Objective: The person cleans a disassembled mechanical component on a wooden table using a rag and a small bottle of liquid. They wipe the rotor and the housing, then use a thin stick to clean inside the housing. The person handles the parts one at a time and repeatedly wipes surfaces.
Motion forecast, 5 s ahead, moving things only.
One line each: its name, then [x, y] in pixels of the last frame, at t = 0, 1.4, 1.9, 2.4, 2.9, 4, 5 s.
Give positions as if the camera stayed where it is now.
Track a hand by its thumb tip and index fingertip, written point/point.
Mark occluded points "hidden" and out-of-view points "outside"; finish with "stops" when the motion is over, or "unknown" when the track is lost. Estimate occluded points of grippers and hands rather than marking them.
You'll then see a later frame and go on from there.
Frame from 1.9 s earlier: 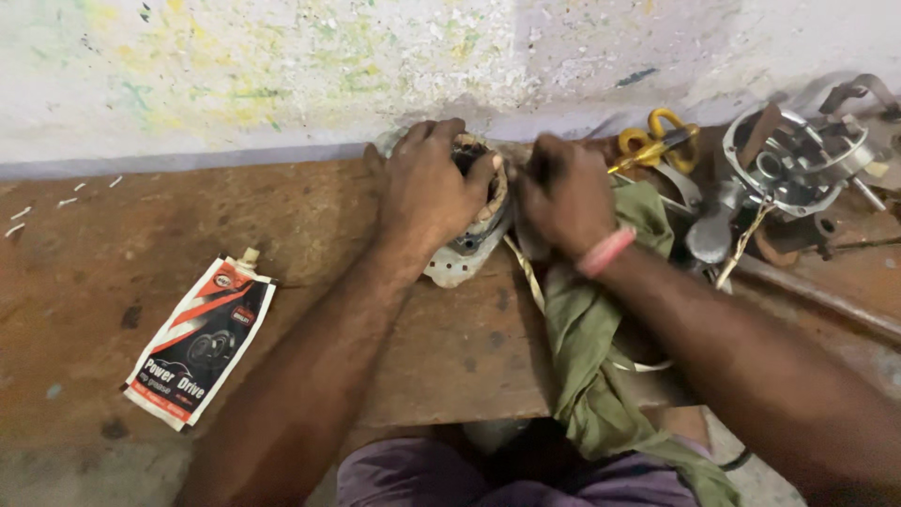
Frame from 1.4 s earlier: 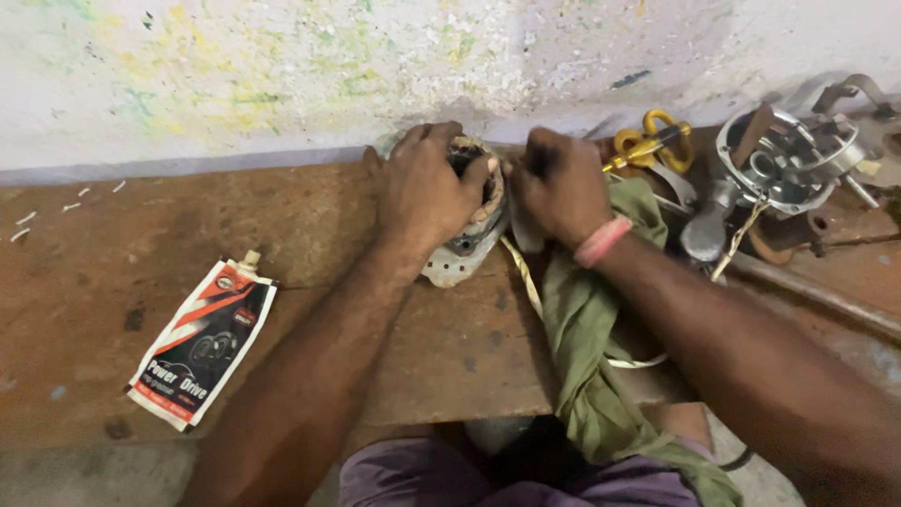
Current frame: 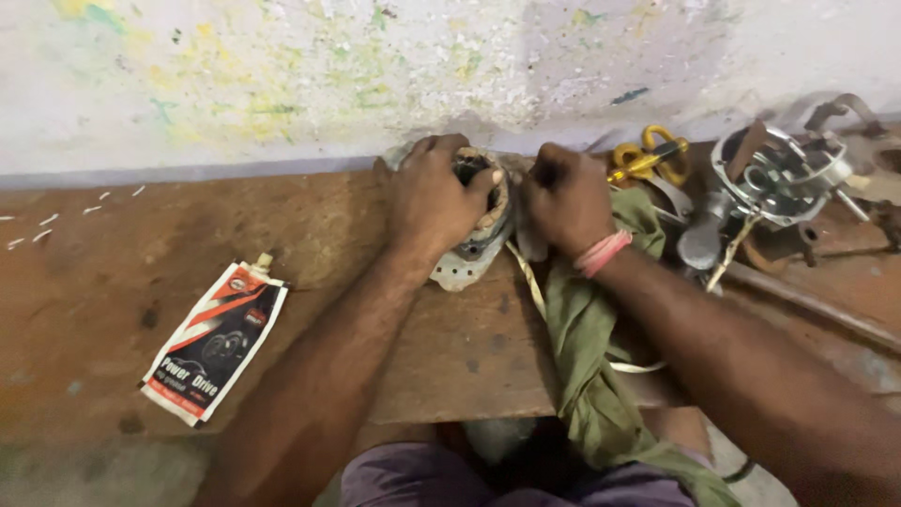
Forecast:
gray piece of sandpaper: [529, 230] [535, 233] [531, 214] [530, 216] [638, 154] [580, 156] [543, 244]
left hand: [497, 176]/[463, 143] [495, 178]/[461, 144] [500, 177]/[461, 141] [499, 177]/[465, 142] [522, 226]/[524, 195] [336, 182]/[274, 189] [489, 184]/[460, 140]
right hand: [522, 179]/[538, 177] [536, 174]/[554, 182] [525, 191]/[545, 190] [522, 179]/[538, 180] [650, 92]/[660, 108] [572, 153]/[598, 161] [529, 188]/[543, 183]

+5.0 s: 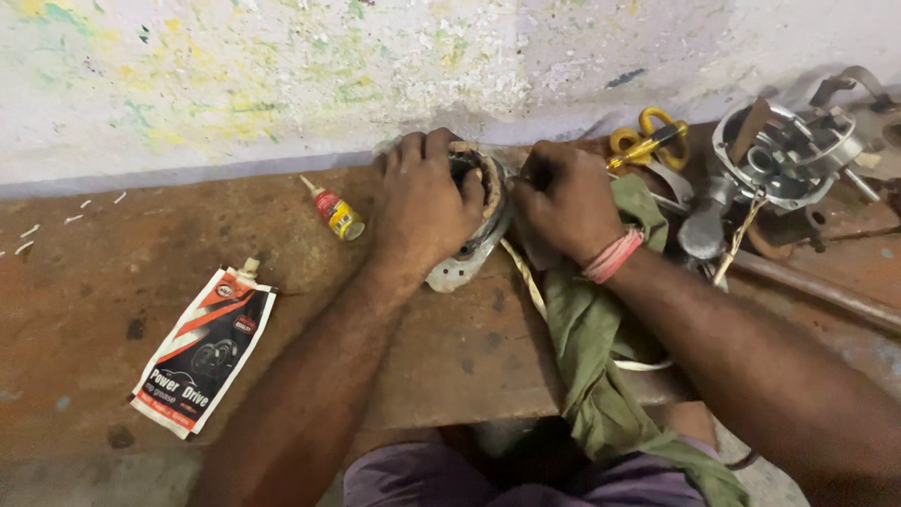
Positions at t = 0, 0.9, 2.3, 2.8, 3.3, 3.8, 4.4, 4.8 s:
gray piece of sandpaper: [532, 237] [515, 223] [518, 238] [519, 228] [518, 240] [519, 228] [520, 241] [523, 236]

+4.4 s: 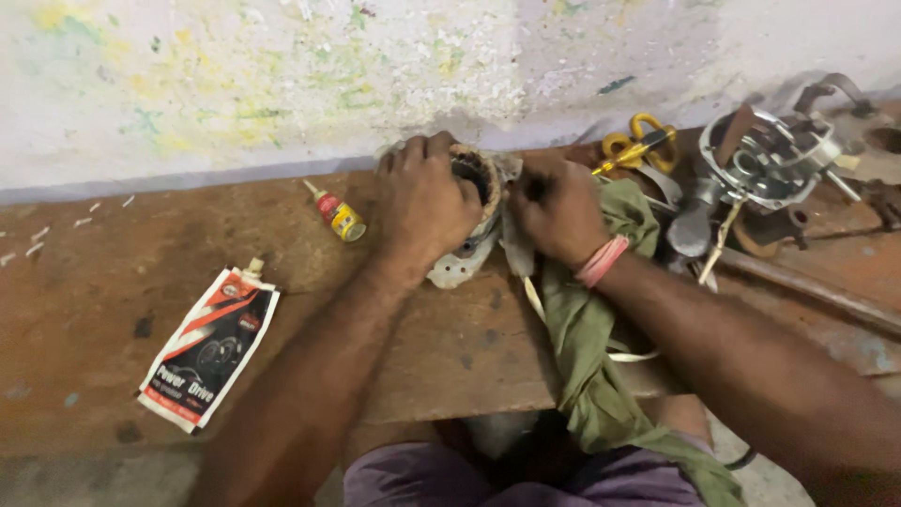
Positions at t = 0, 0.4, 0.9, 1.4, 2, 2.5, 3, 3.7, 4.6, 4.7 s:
gray piece of sandpaper: [518, 239] [521, 235] [516, 214] [519, 233] [518, 213] [521, 234] [521, 224] [523, 226] [516, 222] [522, 241]

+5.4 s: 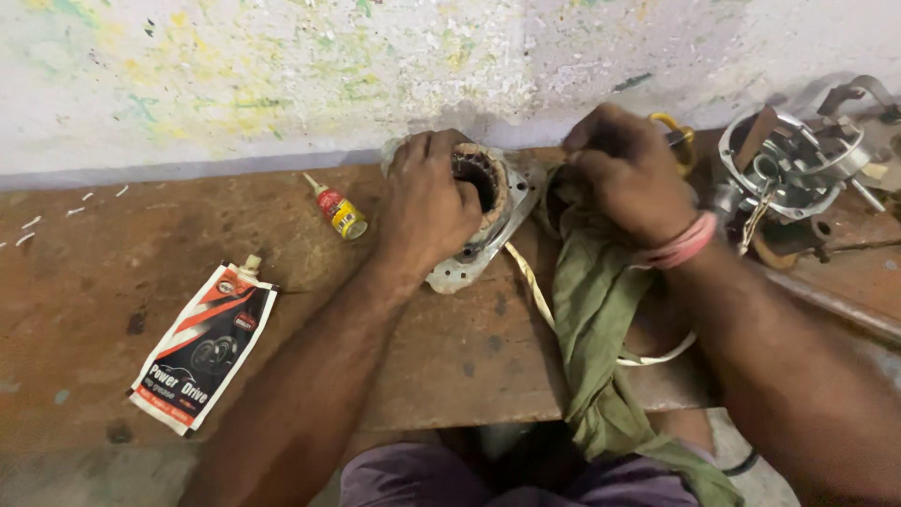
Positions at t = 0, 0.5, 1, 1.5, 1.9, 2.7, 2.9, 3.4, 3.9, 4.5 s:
gray piece of sandpaper: [577, 190] [538, 198] [545, 186] [537, 195] [532, 191] [558, 175] [575, 174] [531, 179] [579, 169] [530, 180]
left hand: [458, 186]/[450, 139] [458, 186]/[451, 139] [457, 184]/[450, 137] [460, 185]/[451, 138] [460, 185]/[451, 138] [463, 179]/[452, 129] [534, 193]/[499, 147] [485, 168]/[497, 160] [469, 163]/[474, 115] [467, 170]/[455, 133]
right hand: [568, 156]/[571, 147] [524, 177]/[532, 178] [529, 161]/[536, 165] [522, 172]/[531, 169] [515, 163]/[528, 167] [541, 130]/[546, 132] [584, 121]/[576, 112] [598, 125]/[573, 139] [575, 160]/[580, 143] [541, 175]/[549, 156]

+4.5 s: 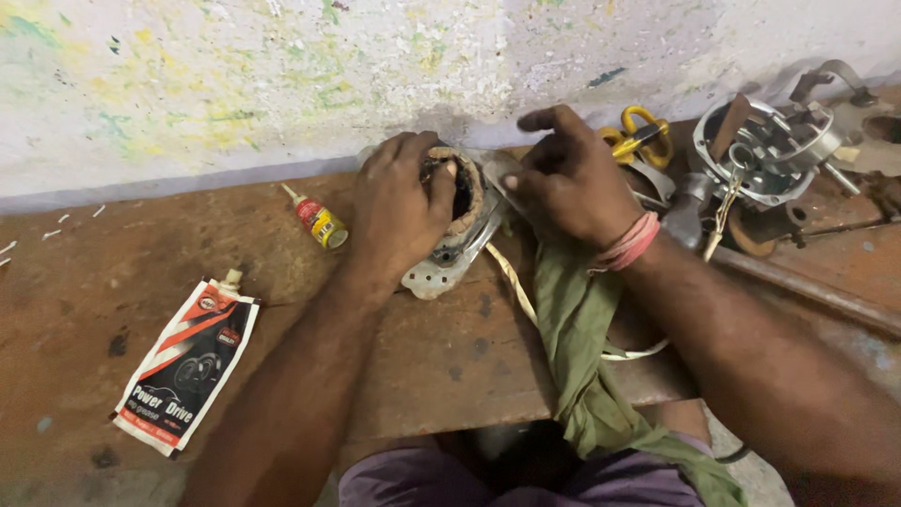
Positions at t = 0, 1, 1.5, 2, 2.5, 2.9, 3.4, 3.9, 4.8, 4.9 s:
gray piece of sandpaper: [510, 180] [512, 214] [504, 209] [518, 240] [514, 229] [512, 225] [516, 230] [522, 243] [509, 225] [512, 233]
left hand: [446, 172]/[432, 136] [444, 186]/[437, 140] [440, 186]/[439, 142] stops
right hand: [520, 175]/[526, 155] [495, 179]/[517, 179] [496, 171]/[516, 173] [495, 177]/[511, 178] [493, 174]/[511, 175] [495, 173]/[511, 173] [498, 180]/[513, 179] stops

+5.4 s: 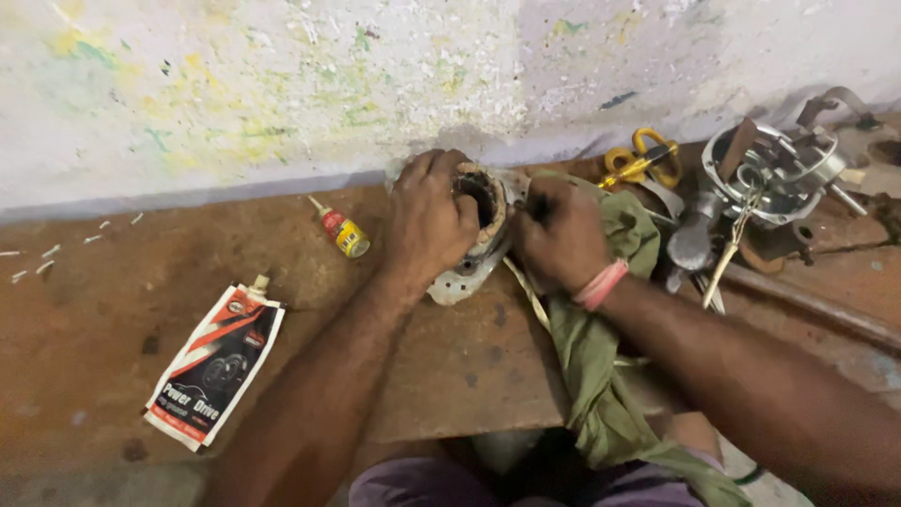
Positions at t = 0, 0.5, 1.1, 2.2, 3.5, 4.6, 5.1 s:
gray piece of sandpaper: [528, 256] [525, 243] [525, 252] [528, 265] [560, 213] [537, 236] [538, 244]
left hand: [456, 197]/[456, 155] [457, 198]/[456, 158] [456, 197]/[449, 156] [454, 199]/[447, 158] [497, 242]/[454, 148] [490, 198]/[477, 155] [479, 201]/[487, 159]
right hand: [515, 200]/[529, 196] [520, 205]/[533, 203] [517, 208]/[532, 208] [515, 202]/[535, 207] [547, 166]/[560, 175] [520, 195]/[543, 196] [521, 194]/[536, 193]

